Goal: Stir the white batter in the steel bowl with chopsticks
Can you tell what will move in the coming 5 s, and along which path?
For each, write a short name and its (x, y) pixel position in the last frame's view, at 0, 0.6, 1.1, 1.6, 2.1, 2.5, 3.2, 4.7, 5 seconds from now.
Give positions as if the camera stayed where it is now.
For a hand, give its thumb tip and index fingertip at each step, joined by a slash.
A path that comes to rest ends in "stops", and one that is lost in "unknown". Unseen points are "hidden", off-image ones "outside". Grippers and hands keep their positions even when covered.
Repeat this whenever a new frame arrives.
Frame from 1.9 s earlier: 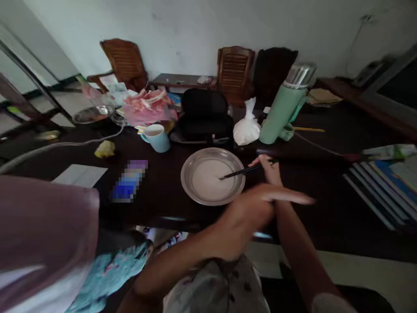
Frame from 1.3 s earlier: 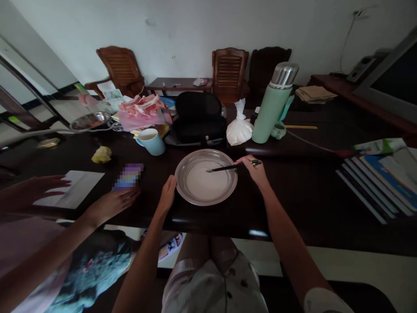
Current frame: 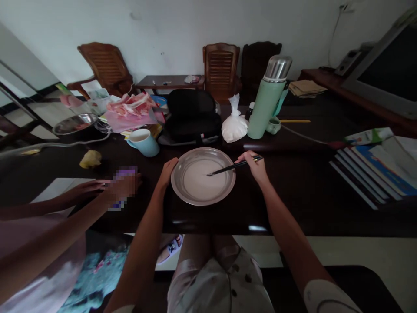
pair of black chopsticks: (235, 166) (229, 173) (226, 170) (228, 167) (235, 166) (234, 165) (229, 167) (228, 167) (229, 171)
right hand: (243, 152)/(238, 160) (238, 157)/(233, 166) (235, 159)/(229, 164) (237, 158)/(232, 162) (242, 154)/(237, 161) (242, 154)/(237, 160) (238, 156)/(234, 161) stops

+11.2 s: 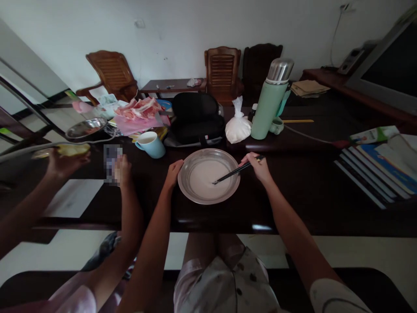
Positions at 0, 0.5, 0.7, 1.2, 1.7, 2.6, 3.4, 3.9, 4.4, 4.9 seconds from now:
pair of black chopsticks: (238, 170) (235, 173) (234, 166) (237, 165) (239, 164) (232, 166) (230, 170) (231, 168) (234, 165) (236, 165)
left hand: (183, 159)/(185, 158) (184, 161)/(180, 170) stops
right hand: (246, 154)/(242, 162) (242, 157)/(238, 163) (243, 156)/(238, 160) (245, 154)/(240, 160) (247, 152)/(243, 158) (241, 157)/(237, 162) (238, 160)/(233, 164) (240, 158)/(235, 162) (242, 156)/(237, 160) (245, 154)/(239, 159)

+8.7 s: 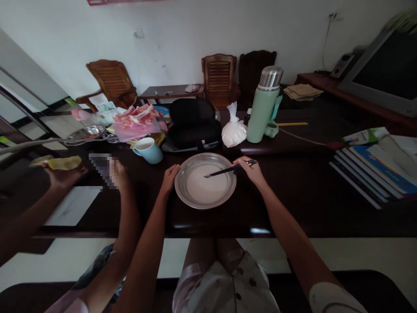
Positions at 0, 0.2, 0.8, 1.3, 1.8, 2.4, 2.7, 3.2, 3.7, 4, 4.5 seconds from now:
pair of black chopsticks: (231, 169) (232, 175) (226, 176) (226, 176) (226, 173) (230, 170) (229, 175) (226, 177) (227, 176) (236, 171) (235, 171)
right hand: (238, 160)/(234, 164) (239, 160)/(235, 168) (233, 164)/(230, 171) (233, 164)/(229, 171) (234, 163)/(230, 169) (237, 161)/(233, 166) (236, 162)/(232, 169) (234, 165)/(230, 172) (234, 163)/(230, 170) (242, 157)/(239, 165) (243, 157)/(239, 164)

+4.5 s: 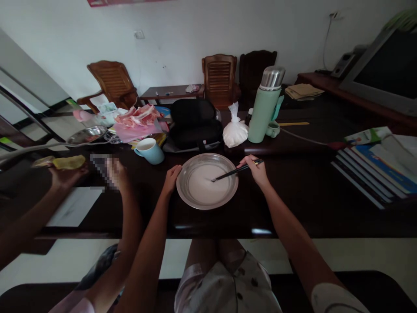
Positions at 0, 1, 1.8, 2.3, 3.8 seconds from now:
pair of black chopsticks: (237, 170) (236, 170) (229, 171) (229, 171) (240, 170)
right hand: (245, 157)/(241, 164) (244, 158)/(239, 165) (238, 162)/(233, 166) (237, 162)/(233, 168) (246, 156)/(241, 162)

